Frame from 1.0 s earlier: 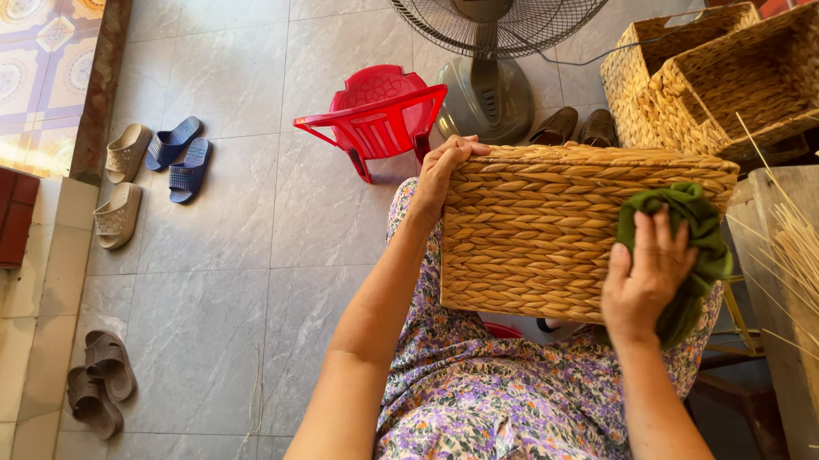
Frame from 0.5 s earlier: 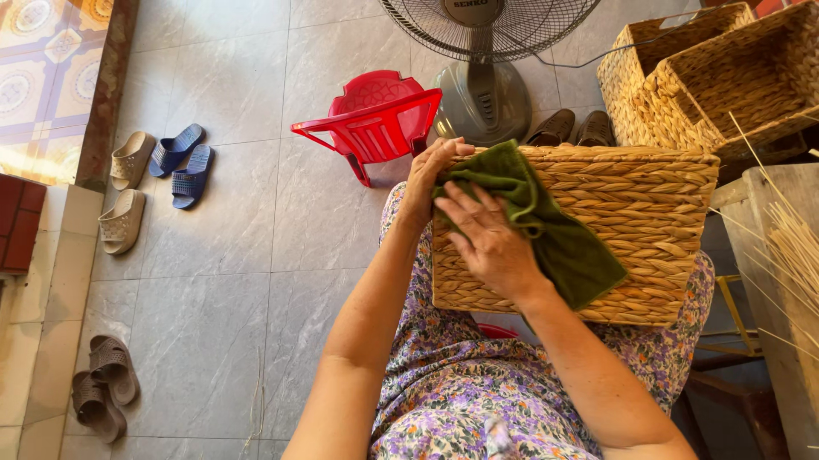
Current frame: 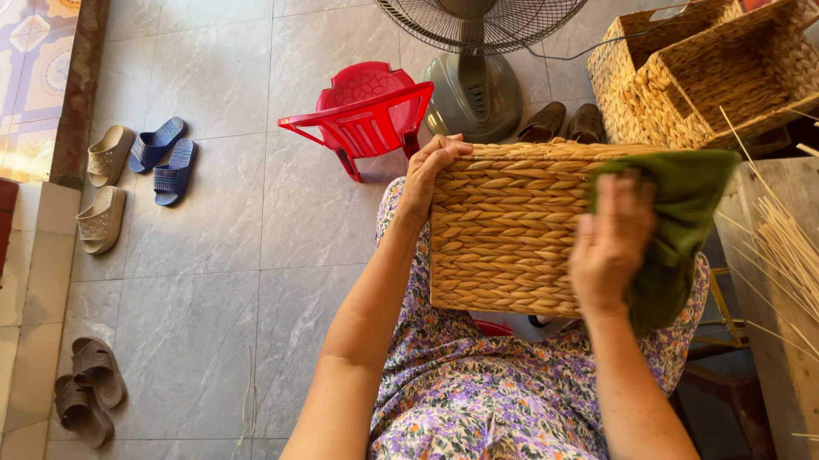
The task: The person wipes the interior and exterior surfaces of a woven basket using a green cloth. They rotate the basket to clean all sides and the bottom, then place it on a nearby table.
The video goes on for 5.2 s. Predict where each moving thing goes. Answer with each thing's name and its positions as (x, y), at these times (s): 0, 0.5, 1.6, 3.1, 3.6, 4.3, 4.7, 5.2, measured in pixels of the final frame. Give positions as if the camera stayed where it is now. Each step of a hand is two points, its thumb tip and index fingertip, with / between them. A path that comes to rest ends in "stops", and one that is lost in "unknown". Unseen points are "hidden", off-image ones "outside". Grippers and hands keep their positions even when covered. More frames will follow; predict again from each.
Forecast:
green cloth: (665, 224) (536, 234) (611, 221) (523, 259) (625, 241) (531, 215) (663, 225) (516, 252)
left hand: (451, 149)/(460, 156) (442, 150)/(455, 152) (442, 149)/(458, 152) (437, 150)/(457, 148) (441, 150)/(459, 151) (435, 149)/(456, 155) (440, 148)/(461, 152) (434, 147)/(454, 151)
right hand: (589, 213)/(608, 177) (475, 252)/(468, 223) (544, 213)/(550, 176) (453, 287)/(433, 269) (591, 239)/(603, 207) (467, 228)/(465, 188) (629, 206)/(665, 173) (453, 269)/(444, 237)

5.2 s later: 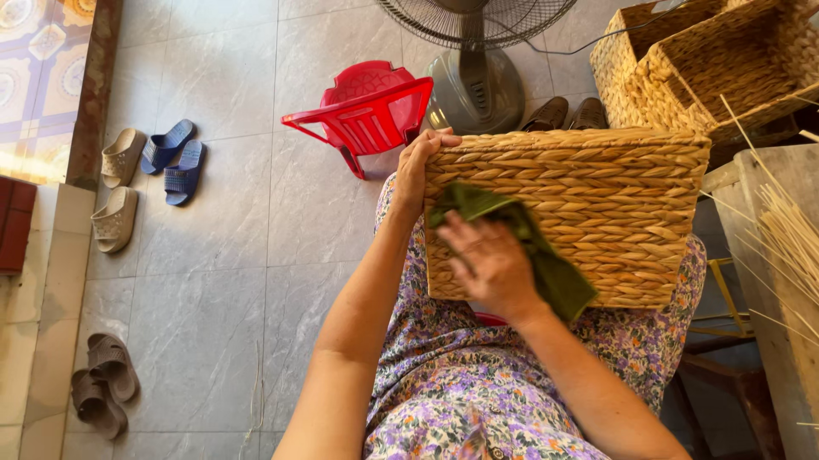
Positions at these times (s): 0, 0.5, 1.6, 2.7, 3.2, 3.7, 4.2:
green cloth: (514, 243) (661, 221) (616, 232) (479, 209) (642, 218) (495, 226) (645, 267)
right hand: (452, 261)/(442, 229) (600, 227)/(620, 197) (562, 248)/(558, 221) (445, 232)/(424, 206) (640, 204)/(645, 175) (461, 251)/(440, 226) (684, 234)/(691, 210)

